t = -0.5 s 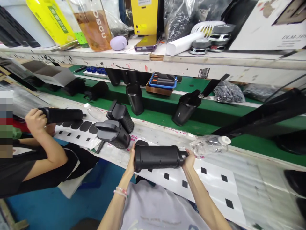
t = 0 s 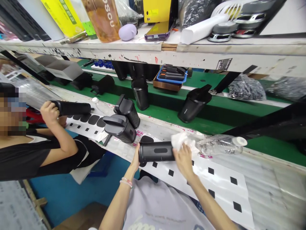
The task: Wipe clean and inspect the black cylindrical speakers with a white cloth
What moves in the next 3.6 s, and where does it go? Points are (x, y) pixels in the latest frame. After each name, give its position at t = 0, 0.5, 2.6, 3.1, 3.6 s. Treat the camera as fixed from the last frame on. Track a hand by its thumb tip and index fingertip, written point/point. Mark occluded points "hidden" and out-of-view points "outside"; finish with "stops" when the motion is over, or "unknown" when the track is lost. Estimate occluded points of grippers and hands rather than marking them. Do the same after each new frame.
black cylindrical speaker with handle: (159, 151) (159, 151) (177, 146) (182, 136) (191, 137)
white cloth: (184, 143) (164, 148) (242, 125) (195, 148) (166, 144)
left hand: (138, 143)/(145, 143) (139, 142)/(145, 143) (125, 140)/(126, 123) (144, 151)/(127, 121) (144, 146)/(130, 121)
right hand: (174, 150)/(174, 148) (164, 157)/(160, 147) (264, 139)/(240, 143) (182, 164)/(170, 151) (175, 153)/(167, 133)

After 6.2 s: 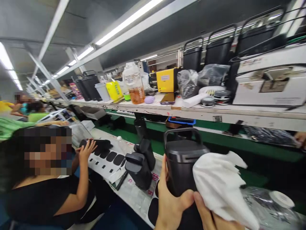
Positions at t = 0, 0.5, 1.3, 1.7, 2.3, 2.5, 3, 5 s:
black cylindrical speaker with handle: (186, 169) (184, 175) (179, 187) (182, 190) (188, 197) (189, 198) (187, 190) (234, 210)
white cloth: (221, 185) (216, 179) (209, 169) (228, 171) (238, 174) (234, 170) (216, 165) hidden

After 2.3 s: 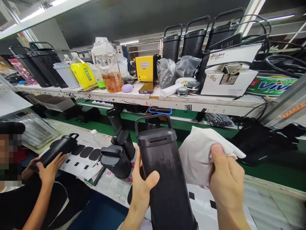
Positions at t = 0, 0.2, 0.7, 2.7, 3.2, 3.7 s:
black cylindrical speaker with handle: (165, 179) (166, 180) (164, 173) (200, 182) (183, 175) (173, 171)
white cloth: (206, 153) (203, 150) (190, 148) hidden hidden (182, 150)
left hand: (157, 170)/(143, 145) (158, 168)/(146, 144) (164, 174)/(139, 144) (182, 196)/(166, 160) unknown
right hand: (211, 147)/(208, 167) (205, 149)/(201, 166) (182, 149)/(172, 157) unknown

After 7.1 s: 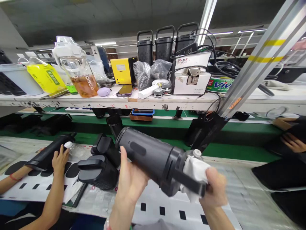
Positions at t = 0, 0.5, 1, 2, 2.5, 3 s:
black cylindrical speaker with handle: (153, 160) (148, 162) (154, 165) (158, 173) (155, 174) (151, 175)
white cloth: hidden (199, 167) (197, 165) (194, 162) (197, 158) (199, 153)
left hand: (125, 148)/(143, 148) (129, 153)/(137, 147) (144, 160)/(133, 148) (117, 166)/(123, 157) unknown

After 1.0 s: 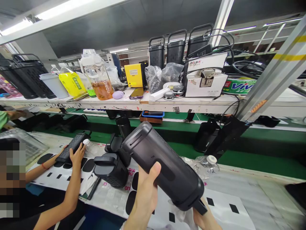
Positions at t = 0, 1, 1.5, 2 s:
black cylindrical speaker with handle: (165, 167) (169, 176) (166, 176) (162, 176)
white cloth: (212, 172) (209, 169) (212, 164) (215, 159)
left hand: (156, 160)/(144, 148) (130, 164)/(135, 156) unknown
right hand: (188, 183)/(185, 184) (205, 166)/(197, 170) unknown

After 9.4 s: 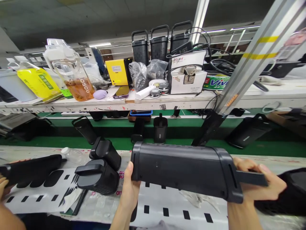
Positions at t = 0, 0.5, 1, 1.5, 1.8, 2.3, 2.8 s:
black cylindrical speaker with handle: (184, 171) (179, 172) (172, 168) (187, 172) (179, 166) (175, 167) (165, 163)
left hand: (131, 160)/(140, 156) (129, 165)/(131, 158) unknown
right hand: (261, 166)/(248, 178) (267, 165)/(251, 181) (220, 160)/(206, 146) (237, 173)/(236, 153) (263, 156)/(225, 139) (240, 126)/(215, 132) (205, 153)/(197, 139)

